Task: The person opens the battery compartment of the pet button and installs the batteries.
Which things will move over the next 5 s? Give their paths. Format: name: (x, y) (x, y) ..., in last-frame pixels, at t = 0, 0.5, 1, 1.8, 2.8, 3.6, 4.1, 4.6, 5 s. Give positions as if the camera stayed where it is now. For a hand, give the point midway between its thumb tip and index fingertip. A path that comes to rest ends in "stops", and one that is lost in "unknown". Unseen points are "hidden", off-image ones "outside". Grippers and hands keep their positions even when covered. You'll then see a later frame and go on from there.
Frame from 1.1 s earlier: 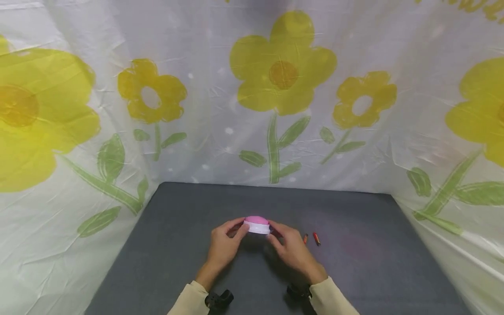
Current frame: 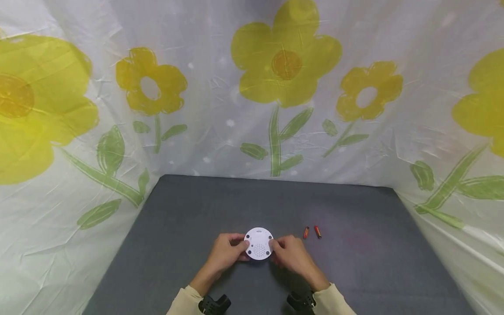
white battery cover: (259, 235) (259, 238) (258, 238) (258, 238) (329, 241) (335, 251) stops
right hand: (266, 248) (265, 241) (254, 236) (253, 236) (327, 237) (336, 246) (327, 232) (306, 231) (301, 233)

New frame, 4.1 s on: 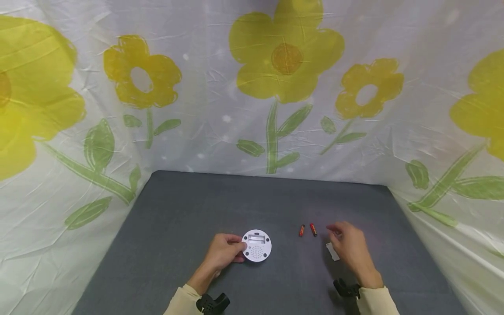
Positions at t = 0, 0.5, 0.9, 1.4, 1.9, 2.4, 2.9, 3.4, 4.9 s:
red battery: (302, 230) (302, 230) hidden hidden hidden hidden (263, 233) (256, 235) (256, 237)
right hand: (323, 231) (302, 229) (297, 232) (294, 232) (290, 232) (277, 229) (258, 233) (252, 236) (263, 227)

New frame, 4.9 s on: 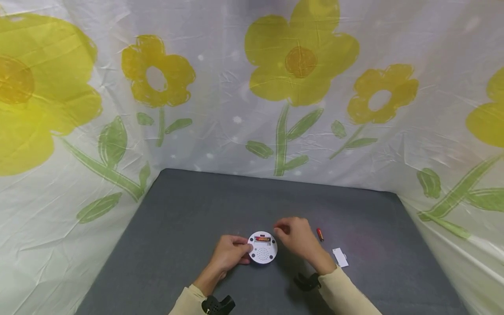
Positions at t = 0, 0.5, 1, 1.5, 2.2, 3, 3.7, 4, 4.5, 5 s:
red battery: (320, 234) (320, 234) (320, 234) (320, 234) (320, 234) (320, 234) (320, 234) (320, 235) (314, 233) (309, 231)
right hand: (270, 229) (267, 238) (266, 240) (266, 241) (266, 238) (285, 219) (309, 221) (316, 230) (313, 235) (309, 237)

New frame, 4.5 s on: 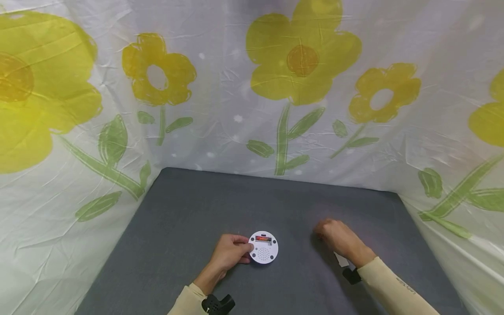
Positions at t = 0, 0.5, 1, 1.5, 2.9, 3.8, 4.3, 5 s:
red battery: (315, 233) (310, 231) (305, 229) (284, 225) (260, 241) (262, 241) (261, 241) hidden
right hand: (314, 235) (310, 236) (300, 230) (278, 226) (254, 241) (257, 238) (264, 241) (261, 243)

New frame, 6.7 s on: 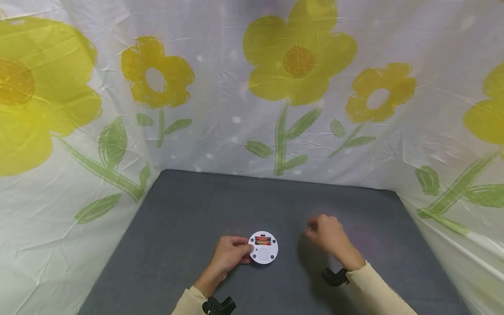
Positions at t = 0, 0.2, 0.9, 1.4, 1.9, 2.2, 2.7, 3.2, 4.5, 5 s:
white battery cover: hidden (341, 261) (338, 252) (335, 251) (328, 244) (319, 236) (300, 226) (283, 226) (259, 238) (259, 238)
right hand: (302, 229) (313, 232) (334, 253) (333, 253) (323, 246) (313, 237) (295, 226) (278, 226) (254, 238) (253, 238)

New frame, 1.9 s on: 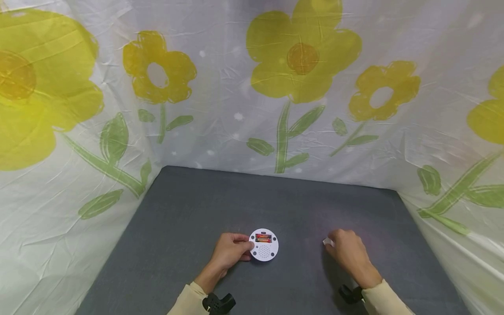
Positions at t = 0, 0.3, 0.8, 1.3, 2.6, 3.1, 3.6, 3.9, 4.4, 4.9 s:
white battery cover: (328, 242) (320, 235) (301, 225) (284, 224) (260, 235) stops
right hand: (323, 244) (314, 235) (296, 224) (279, 223) (255, 236) (254, 236) (254, 235) (256, 234) (260, 229) (265, 236)

